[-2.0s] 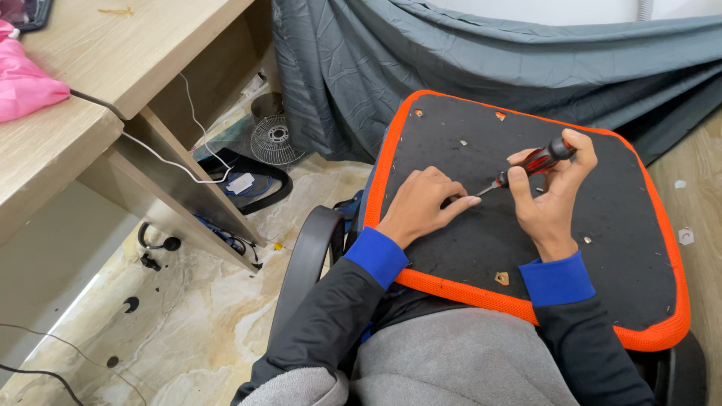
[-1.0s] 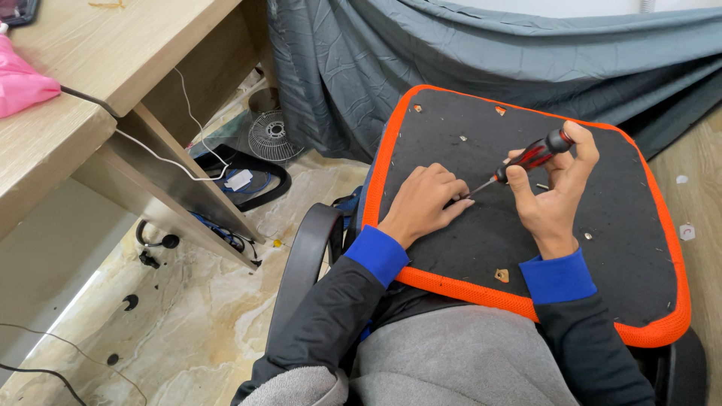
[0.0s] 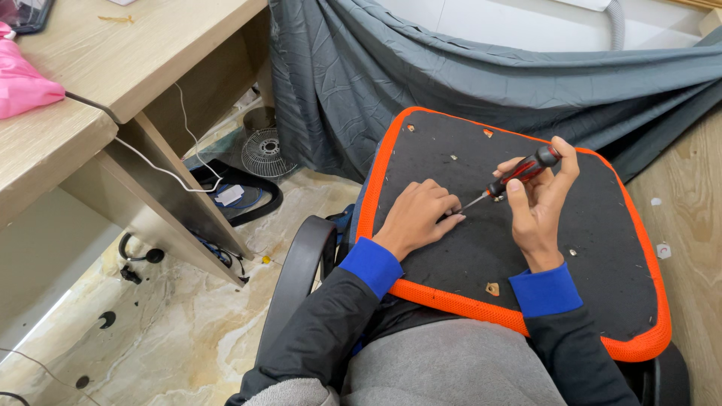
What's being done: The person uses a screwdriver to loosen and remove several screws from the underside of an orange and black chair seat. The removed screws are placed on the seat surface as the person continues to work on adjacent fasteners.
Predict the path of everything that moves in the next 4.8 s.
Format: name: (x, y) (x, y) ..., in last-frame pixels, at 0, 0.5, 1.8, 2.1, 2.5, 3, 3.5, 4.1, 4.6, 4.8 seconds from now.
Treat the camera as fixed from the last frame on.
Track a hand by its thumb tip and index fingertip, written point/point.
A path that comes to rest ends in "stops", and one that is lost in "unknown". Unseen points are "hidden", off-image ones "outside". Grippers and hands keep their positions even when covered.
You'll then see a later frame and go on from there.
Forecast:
left hand: (463, 220)/(455, 213) (463, 219)/(455, 212) (463, 218)/(455, 211) (463, 219)/(455, 212) (463, 219)/(455, 211) (463, 218)/(454, 212) (462, 221)/(453, 214) (460, 224)/(457, 203) (465, 230)/(460, 193) (465, 231)/(460, 193)
right hand: (510, 180)/(554, 146) (506, 180)/(555, 146) (524, 175)/(563, 135) (514, 171)/(558, 136) (514, 175)/(561, 136) (505, 179)/(554, 145) (506, 180)/(551, 151) (501, 183)/(551, 150) (497, 185)/(548, 154) (507, 186)/(550, 150)

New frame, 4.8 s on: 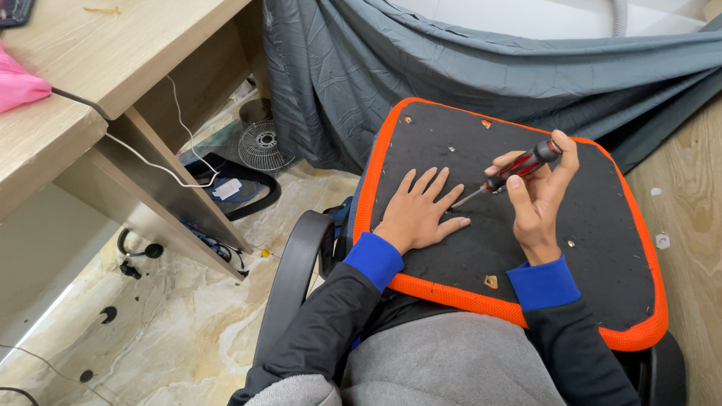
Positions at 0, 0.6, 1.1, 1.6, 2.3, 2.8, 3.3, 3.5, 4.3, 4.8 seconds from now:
left hand: (466, 223)/(460, 185) (467, 223)/(448, 179) (460, 220)/(454, 184) (443, 209)/(457, 198) (441, 206)/(457, 203) (441, 206)/(457, 203) (442, 198)/(450, 197) (442, 200)/(452, 199) stops
right hand: (509, 178)/(553, 141) (501, 175)/(557, 144) (512, 174)/(560, 139) (508, 171)/(560, 141) (508, 176)/(559, 144) (516, 171)/(566, 141) (526, 165)/(571, 133) (517, 170)/(567, 139) (512, 169)/(564, 140) (530, 175)/(568, 138)

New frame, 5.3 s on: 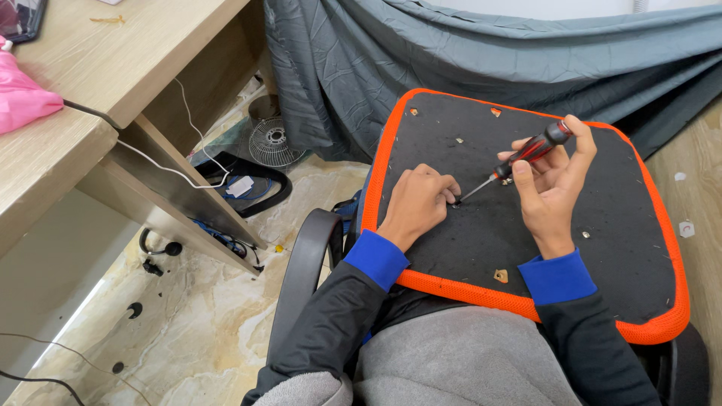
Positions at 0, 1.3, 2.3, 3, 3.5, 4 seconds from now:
red and black screwdriver: (518, 161) (520, 166) (546, 159) (548, 160) (557, 159) (557, 160)
left hand: (439, 194)/(455, 193) (445, 190)/(459, 185) (460, 211)/(453, 195) (458, 220)/(454, 199) (458, 215)/(456, 199) (461, 198)/(464, 187)
right hand: (516, 162)/(567, 125) (511, 163)/(572, 123) (558, 149)/(620, 132) (561, 149)/(621, 132) (583, 148)/(632, 139) (587, 150)/(622, 144)

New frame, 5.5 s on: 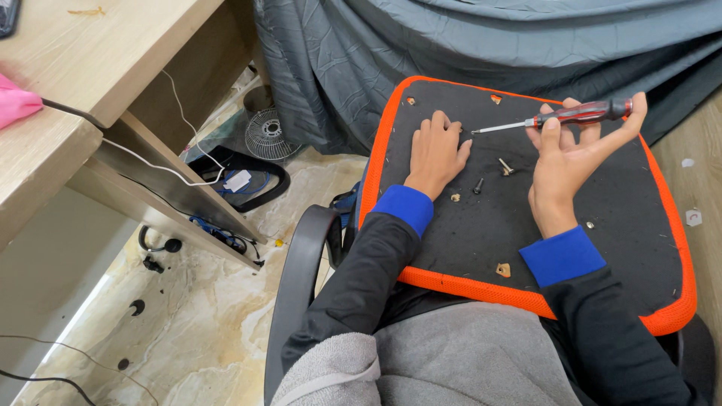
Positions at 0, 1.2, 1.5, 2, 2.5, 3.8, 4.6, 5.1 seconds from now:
red and black screwdriver: (552, 118) (554, 119) (551, 120) (549, 121) (545, 123) (503, 103) (494, 99) (496, 95)
right hand: (546, 126)/(635, 104) (548, 129)/(628, 104) (546, 128)/(628, 102) (541, 130)/(623, 102) (540, 129)/(619, 103) (499, 111)/(555, 66) (492, 107)/(540, 57) (497, 104)/(545, 49)

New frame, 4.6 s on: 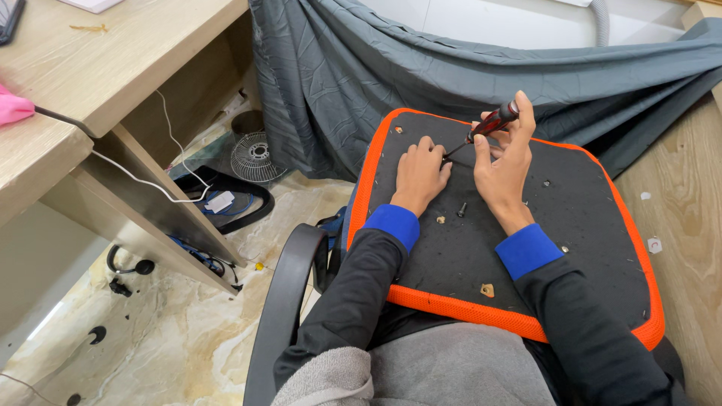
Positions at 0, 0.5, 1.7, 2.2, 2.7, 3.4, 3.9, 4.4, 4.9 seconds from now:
right hand: (480, 136)/(523, 95) (484, 134)/(527, 89) (478, 132)/(520, 86) (486, 130)/(526, 90) (480, 134)/(519, 95) (476, 131)/(508, 90) (476, 125)/(508, 85) stops

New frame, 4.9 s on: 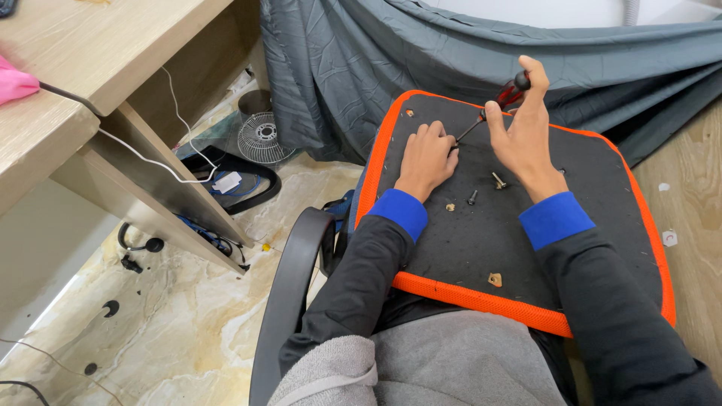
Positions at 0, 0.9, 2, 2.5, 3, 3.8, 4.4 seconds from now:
left hand: (455, 151)/(452, 146) (456, 151)/(451, 144) (459, 151)/(454, 138) (459, 152)/(455, 138) (459, 152)/(454, 139) (458, 151)/(454, 139) (459, 156)/(462, 133)
right hand: (490, 107)/(528, 62) (486, 105)/(521, 59) (488, 103)/(518, 57) (484, 105)/(515, 60) (493, 108)/(522, 63) (484, 104)/(513, 59) (489, 105)/(517, 58)

